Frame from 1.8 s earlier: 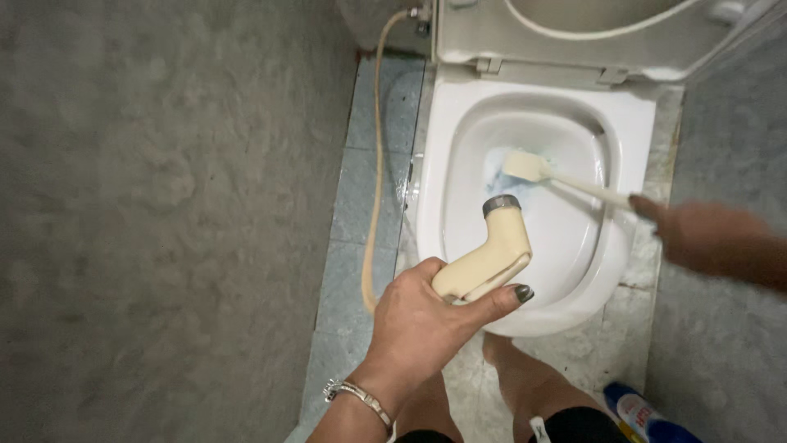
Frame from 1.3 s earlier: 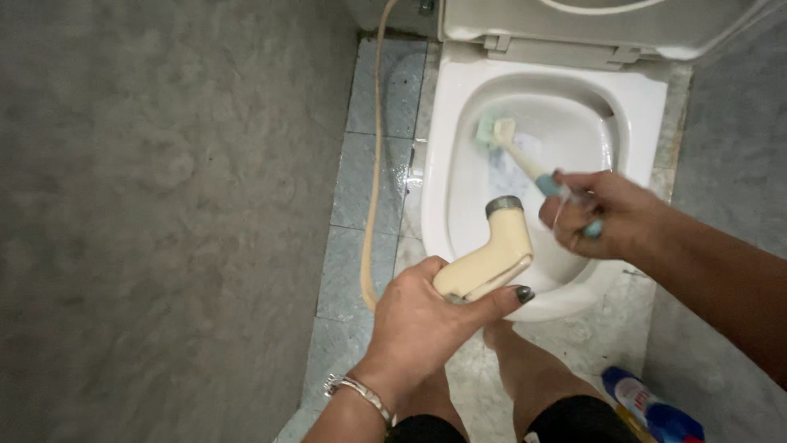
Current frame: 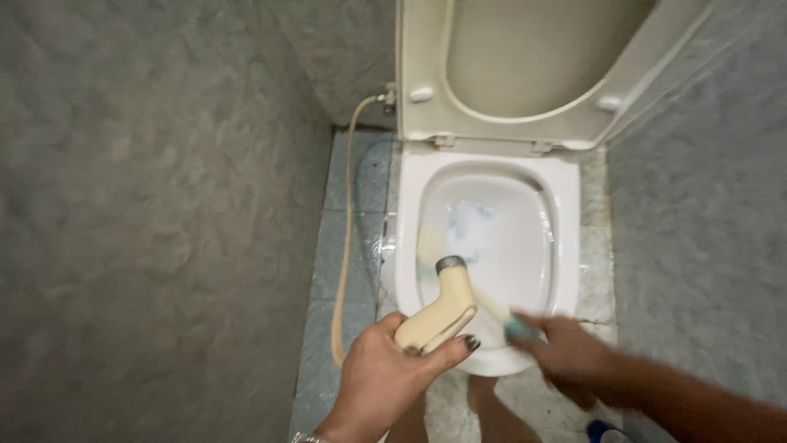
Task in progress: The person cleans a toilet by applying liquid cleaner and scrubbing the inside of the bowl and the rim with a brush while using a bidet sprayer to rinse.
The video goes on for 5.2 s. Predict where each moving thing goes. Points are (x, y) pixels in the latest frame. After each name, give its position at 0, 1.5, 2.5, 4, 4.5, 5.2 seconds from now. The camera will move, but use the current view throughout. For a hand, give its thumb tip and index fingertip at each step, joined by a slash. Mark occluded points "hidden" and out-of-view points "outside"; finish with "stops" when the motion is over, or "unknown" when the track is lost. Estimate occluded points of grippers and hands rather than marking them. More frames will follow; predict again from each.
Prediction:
cream bidet sprayer: (443, 315) (561, 267) (612, 229) (636, 235) (642, 232) (634, 234)
cream and teal toilet brush: (489, 305) (614, 289) (596, 254) (582, 219) (589, 217) (587, 212)
left hand: (468, 344)/(434, 340) (569, 293)/(519, 283) (624, 248)/(563, 251) (648, 254)/(583, 259) (654, 252)/(592, 250) (646, 253)/(584, 261)
right hand: (511, 333)/(515, 317) (608, 342)/(603, 359) (591, 272)/(591, 260) (566, 273)/(551, 271) (554, 275)/(549, 277) (567, 261)/(554, 264)

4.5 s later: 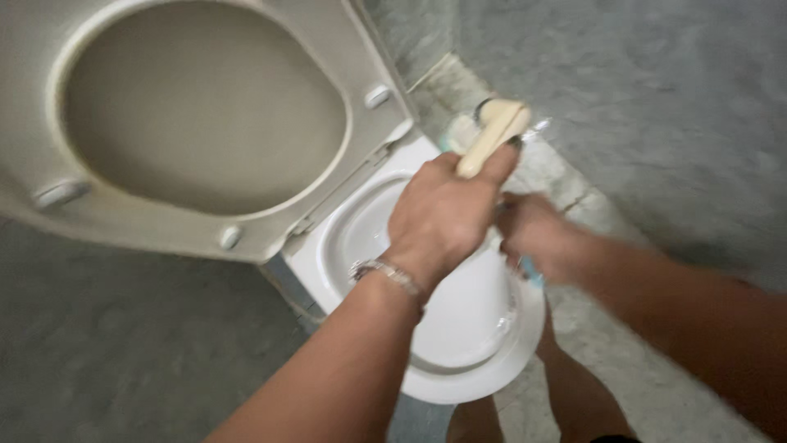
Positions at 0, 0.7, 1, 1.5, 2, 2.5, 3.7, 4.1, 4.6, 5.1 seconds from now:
cream bidet sprayer: (492, 135) (489, 142) (488, 138) (485, 142) (490, 142) (493, 142) (426, 166) (423, 171) (430, 156) (464, 152)
cream and teal toilet brush: (467, 138) (458, 139) (462, 147) (462, 141) (458, 146) (465, 146) (537, 210) (524, 205) (501, 214) (507, 181)
left hand: (511, 149)/(479, 181) (507, 154)/(482, 196) (507, 151)/(480, 186) (503, 153)/(481, 189) (509, 156)/(483, 195) (512, 154)/(483, 190) (446, 191)/(427, 203) (440, 202)/(417, 211) (439, 181)/(430, 174) (476, 178)/(461, 172)
right hand: (489, 211)/(492, 210) (484, 193)/(481, 201) (494, 219)/(504, 207) (498, 194)/(479, 197) (477, 205)/(479, 224) (482, 181)/(474, 205) (539, 233)/(543, 229) (522, 244)/(538, 226) (495, 271)/(515, 262) (519, 225)/(531, 214)

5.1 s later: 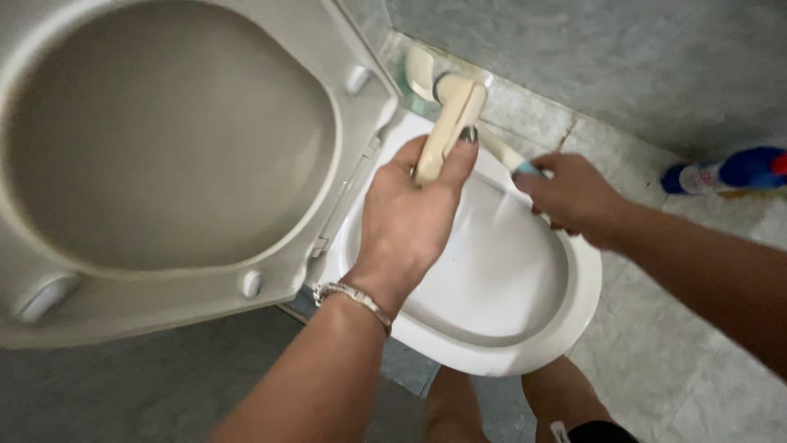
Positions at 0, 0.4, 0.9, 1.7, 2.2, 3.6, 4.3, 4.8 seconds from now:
cream bidet sprayer: (449, 126) (456, 126) (462, 126) hidden hidden (456, 111) (474, 118) (496, 173)
cream and teal toilet brush: (498, 148) (489, 120) (489, 131) (495, 128) (499, 126) (474, 156) (499, 140) (531, 186)
left hand: (470, 147)/(451, 148) (473, 141)/(454, 151) (473, 145)/(456, 154) (435, 131)/(411, 131) (452, 129)/(436, 134) (469, 128)/(452, 148) (485, 133)/(464, 151) (505, 188)/(482, 201)
right hand: (523, 188)/(531, 174) (526, 143)/(521, 124) (511, 154)/(512, 135) (542, 135)/(551, 142) (534, 143)/(550, 163) (502, 193)/(512, 178) (527, 158)/(533, 144) (571, 233)/(582, 223)

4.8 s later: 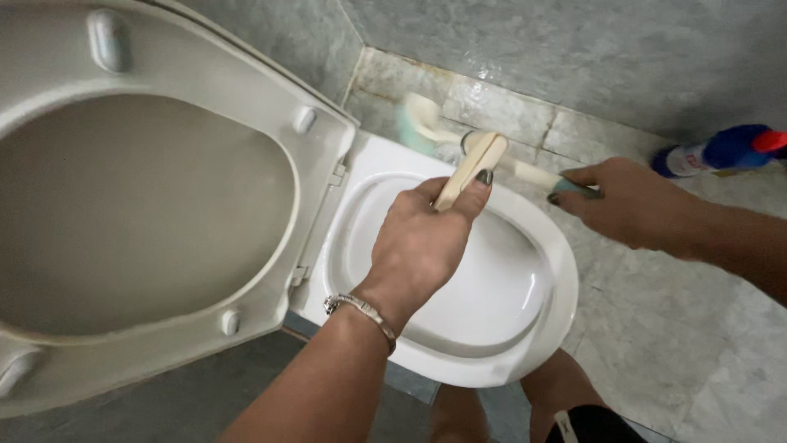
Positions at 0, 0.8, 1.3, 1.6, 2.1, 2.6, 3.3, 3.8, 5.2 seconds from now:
cream bidet sprayer: (471, 170) (538, 193) (531, 184) (525, 179) (486, 185) (475, 172) (454, 181) (469, 173) (429, 166)
cream and teal toilet brush: (516, 169) (571, 194) (490, 166) (502, 162) (455, 150) (515, 161) (504, 165) (521, 174) (484, 164)
left hand: (481, 186)/(463, 198) (555, 213)/(527, 223) (546, 202)/(521, 215) (538, 203)/(518, 210) (500, 200)/(487, 212) (491, 184)/(473, 203) (471, 200)/(452, 204) (480, 195)/(472, 201) (442, 184)/(434, 190)
right hand: (563, 213)/(573, 198) (583, 217)/(601, 231) (551, 212)/(556, 210) (549, 180)/(560, 187) (515, 181)/(518, 177) (513, 164)/(523, 173) (543, 193)/(536, 168) (547, 204)/(538, 174) (497, 187)/(494, 158)

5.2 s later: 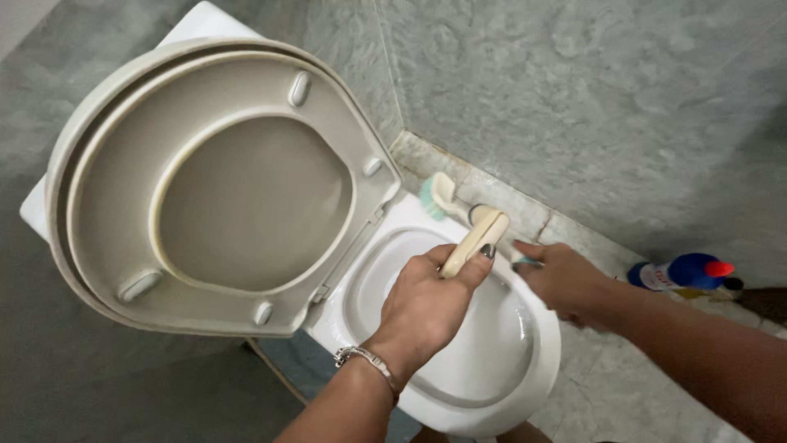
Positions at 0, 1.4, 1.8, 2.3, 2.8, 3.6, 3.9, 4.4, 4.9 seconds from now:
cream bidet sprayer: (475, 241) (443, 225) (450, 212) (450, 199) (450, 185) (463, 221) (462, 231) (466, 218) (472, 226)
cream and teal toilet brush: (507, 246) (516, 225) (524, 215) (530, 209) (537, 203) (499, 221) (495, 219) (495, 232) (487, 237)
left hand: (487, 258)/(472, 260) (453, 235)/(439, 227) (461, 218)/(445, 212) unknown
right hand: (516, 268)/(515, 243) (546, 264)/(539, 244) (554, 256)/(554, 234) unknown

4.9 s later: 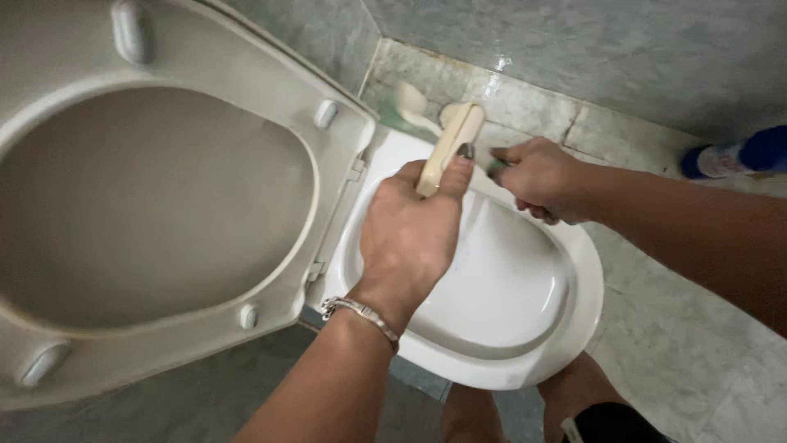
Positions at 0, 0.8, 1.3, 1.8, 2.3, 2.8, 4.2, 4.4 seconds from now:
cream bidet sprayer: (450, 146) (450, 141) (439, 120) (430, 113) (426, 113) (455, 122) (482, 159) (473, 159)
cream and teal toilet brush: (482, 158) (482, 163) (472, 123) (468, 113) (469, 110) (490, 130) (464, 137) (456, 126)
left hand: (466, 157)/(447, 175) (467, 151)/(445, 175) (456, 133)/(431, 155) (448, 130)/(424, 149) (444, 128)/(420, 142) (470, 137)/(442, 144) (494, 181)/(473, 194) (489, 180)/(470, 188)
right hand: (492, 174)/(494, 157) (495, 175)/(500, 157) (477, 130)/(471, 117) (464, 116)/(459, 108) (480, 114)/(498, 118) (495, 137)/(496, 127) (516, 174)/(518, 146) (510, 180)/(515, 161)

